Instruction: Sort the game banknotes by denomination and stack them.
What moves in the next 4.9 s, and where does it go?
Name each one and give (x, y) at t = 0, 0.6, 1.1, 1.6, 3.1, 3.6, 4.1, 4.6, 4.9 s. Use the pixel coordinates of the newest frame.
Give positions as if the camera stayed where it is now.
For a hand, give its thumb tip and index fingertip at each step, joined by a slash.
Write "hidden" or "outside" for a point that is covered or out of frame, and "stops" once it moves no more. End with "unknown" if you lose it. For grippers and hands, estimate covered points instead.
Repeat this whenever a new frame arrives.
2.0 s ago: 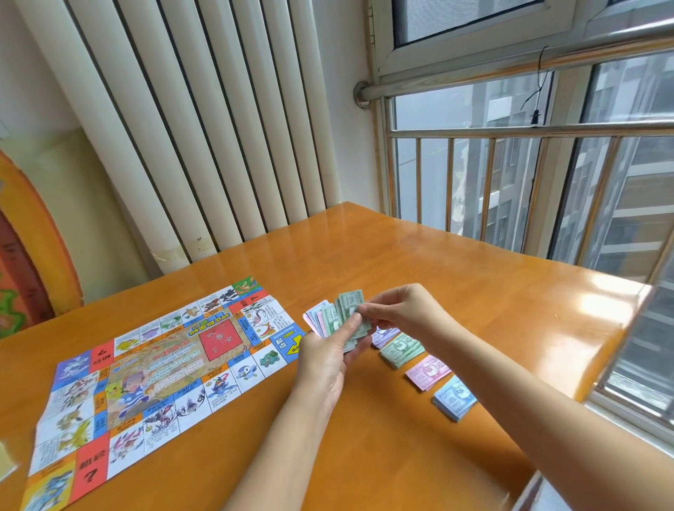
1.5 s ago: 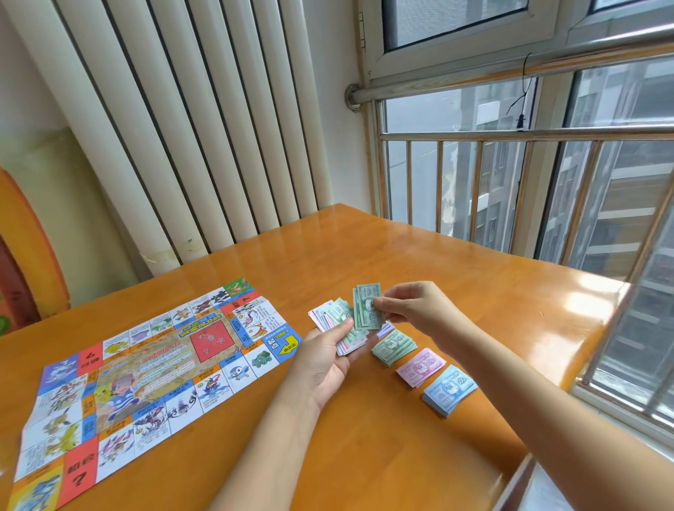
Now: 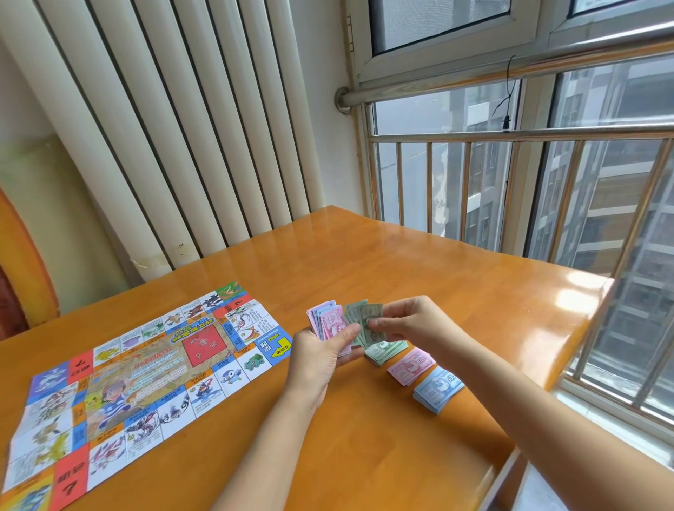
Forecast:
bundle of mixed-color game banknotes: (329, 321) (302, 343) (306, 349) (335, 322) (333, 343) (348, 357) (351, 346) (377, 336) (377, 310)
small bunch of green banknotes: (364, 321) (342, 367) (338, 371) (371, 322) (384, 348) (391, 347) stops
small bunch of pink banknotes: hidden hidden hidden hidden hidden hidden hidden (384, 330) (399, 310)
left hand: (358, 325)/(356, 317) (334, 339)/(323, 362) (332, 361)/(323, 369) (356, 335)/(356, 338) (358, 353)/(369, 359) (366, 365)/(384, 380) (380, 347)/(389, 360) (382, 352)/(399, 357) (395, 330)/(403, 321)
right hand: (368, 324)/(362, 321) (346, 355)/(345, 355) (343, 361)/(342, 362) (375, 308)/(378, 306) (397, 354)/(377, 336) (424, 337)/(418, 332) (381, 322)/(390, 326) (383, 336)/(393, 347) (400, 311)/(412, 323)

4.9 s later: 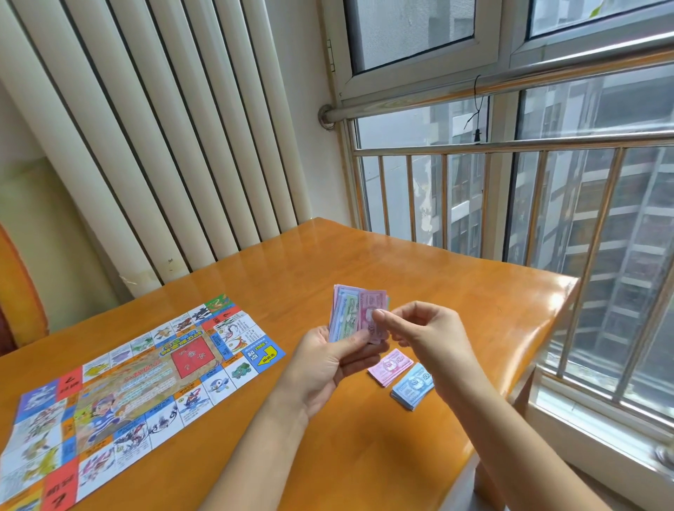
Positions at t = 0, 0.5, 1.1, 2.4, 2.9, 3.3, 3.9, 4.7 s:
bundle of mixed-color game banknotes: (353, 314) (337, 310) (330, 316) (325, 319) (348, 327) (338, 342) (352, 347) (360, 361)
small bunch of pink banknotes: (373, 313) (371, 310) (366, 313) (380, 318) (377, 321) (379, 317) (396, 336) (396, 354)
left hand: (370, 332)/(377, 323) (359, 319)/(365, 309) (357, 322)/(355, 315) (346, 321)/(340, 317) (365, 336)/(375, 325) (348, 348)/(355, 342) (361, 355)/(372, 351) (372, 371)/(378, 365)
right hand: (372, 314)/(384, 325) (381, 309)/(380, 309) (374, 315)/(372, 306) (388, 319)/(387, 320) (380, 322)/(372, 320) (384, 315)/(385, 320) (396, 330)/(390, 333) (396, 358)/(378, 343)

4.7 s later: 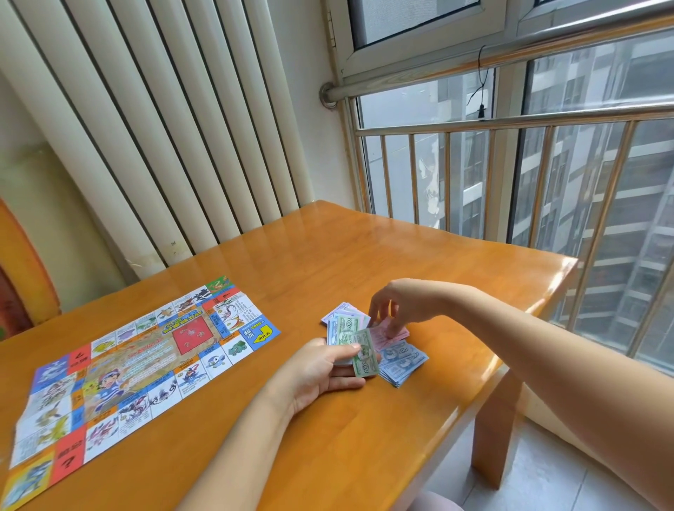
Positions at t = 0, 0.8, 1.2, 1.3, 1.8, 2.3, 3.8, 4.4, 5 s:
bundle of mixed-color game banknotes: (350, 339) (356, 332) (356, 333) (356, 333) (365, 349) (365, 355) (332, 337) stops
small bunch of pink banknotes: (386, 333) (393, 339) (393, 339) (393, 339) (393, 339) (393, 339) (377, 344) (381, 347) (381, 350)
stack of blue banknotes: (401, 362) (403, 367) (411, 375) stops
left hand: (361, 349)/(367, 343) (363, 339)/(371, 338) (364, 340)/(371, 338) (362, 338)/(371, 336) (371, 360)/(381, 361) (369, 370)/(378, 374) (338, 351)/(350, 356) stops
right hand: (387, 337)/(370, 323) (416, 374)/(405, 369) (424, 377)/(399, 368) (423, 379)/(396, 365) (425, 380)/(399, 369) (417, 376)/(397, 357) (393, 352)/(376, 336) (388, 350)/(371, 335) (389, 363)/(364, 349)

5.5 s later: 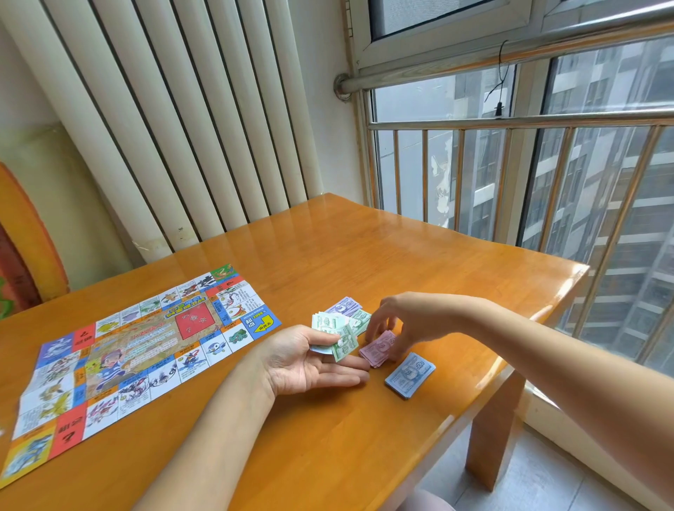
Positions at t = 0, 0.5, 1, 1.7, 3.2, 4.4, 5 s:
bundle of mixed-color game banknotes: (334, 334) (328, 332) (307, 318) (310, 288) (321, 303) (298, 317) (313, 323)
pair of green banknotes: hidden hidden (320, 321) (334, 292) (368, 292) (362, 304) (360, 323)
left hand: (340, 346)/(354, 352) (334, 344)/(349, 351) (319, 326)/(333, 331) (330, 294)/(338, 291) (339, 315)/(337, 323) (298, 318)/(322, 326) (315, 324)/(335, 330)
right hand: (387, 358)/(364, 340) (380, 355)/(355, 342) (376, 303)/(372, 303) (338, 290)/(343, 304) (379, 290)/(368, 288) (369, 298)/(373, 301) (365, 306)/(375, 310)

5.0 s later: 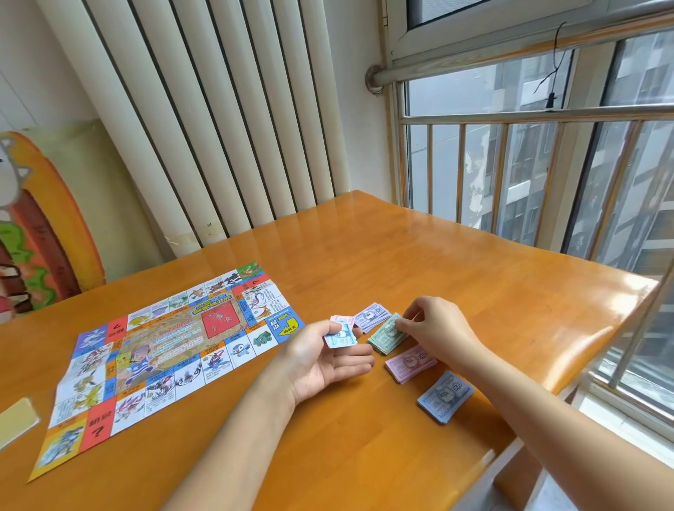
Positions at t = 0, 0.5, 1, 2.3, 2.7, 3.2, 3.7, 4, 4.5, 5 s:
bundle of mixed-color game banknotes: (340, 332) (349, 312) (367, 314) (394, 330) (388, 324) (365, 307) (325, 320) (328, 319) (312, 310) (350, 308)
blue game banknote: (340, 336) (361, 333) (400, 328) (446, 394) stops
pair of purple banknotes: hidden hidden (377, 329) (421, 352) (422, 347) (396, 337) (372, 301) (369, 313) stops
blue game banknote: hidden hidden hidden hidden hidden hidden (332, 329) (336, 328) (324, 321) (376, 322)
left hand: (342, 333)/(364, 341) (368, 321)/(372, 320) (376, 319)/(391, 321) (412, 342)/(421, 339) (400, 340)/(415, 337) (376, 318)/(386, 316) (327, 324)/(345, 319) (331, 322)/(343, 315) (324, 311)/(324, 298) (358, 306)/(375, 311)
right hand: (395, 315)/(407, 320) (369, 308)/(376, 313) (399, 305)/(402, 316) (410, 340)/(421, 350) (424, 339)/(422, 322) (396, 317)/(398, 321) (383, 296)/(390, 302) (373, 299)/(390, 308) (369, 289)/(375, 295) (370, 301)/(372, 305)

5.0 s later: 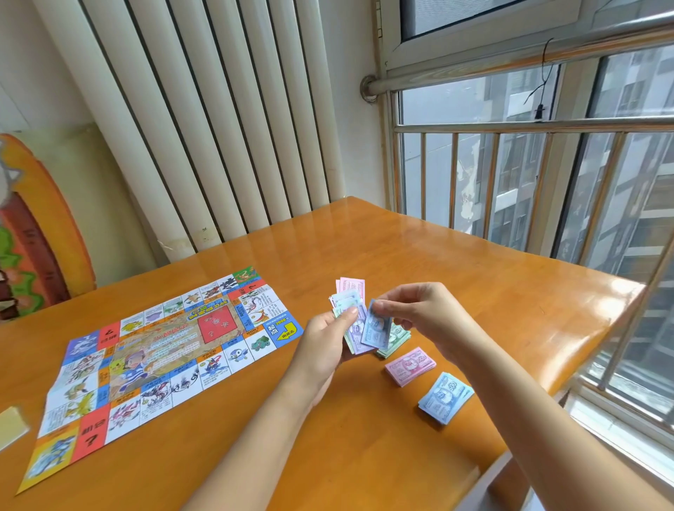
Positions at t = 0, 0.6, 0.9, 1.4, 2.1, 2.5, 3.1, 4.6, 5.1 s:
bundle of mixed-color game banknotes: (351, 312) (355, 343) (373, 342) (382, 329) (394, 321) (375, 321) (328, 332) (335, 318) (338, 342)
blue game banknote: (377, 326) (414, 357) (439, 382) (445, 395) stops
purple game banknote: (357, 330) (359, 359) (377, 360) (396, 355) (421, 352) (409, 344) (377, 303) hidden (365, 322)
green game banknote: hidden hidden (370, 329) (377, 331) (408, 327) (383, 331) (336, 341) (363, 337) (389, 334)
left hand: (358, 309)/(376, 314) (360, 342)/(378, 350) (379, 341)/(397, 351) (405, 339)/(412, 335) (410, 335)/(416, 328) (384, 323)/(397, 322) (331, 341)/(336, 329) (354, 326)/(356, 321) (349, 348)/(357, 352)
right hand: (371, 305)/(373, 309) (420, 348)/(445, 356) (443, 373)/(471, 382) (423, 353)/(428, 334) (415, 349)/(422, 334) (407, 339)/(410, 338) (383, 289)/(397, 301) (362, 317)/(368, 319) (389, 316)/(412, 329)

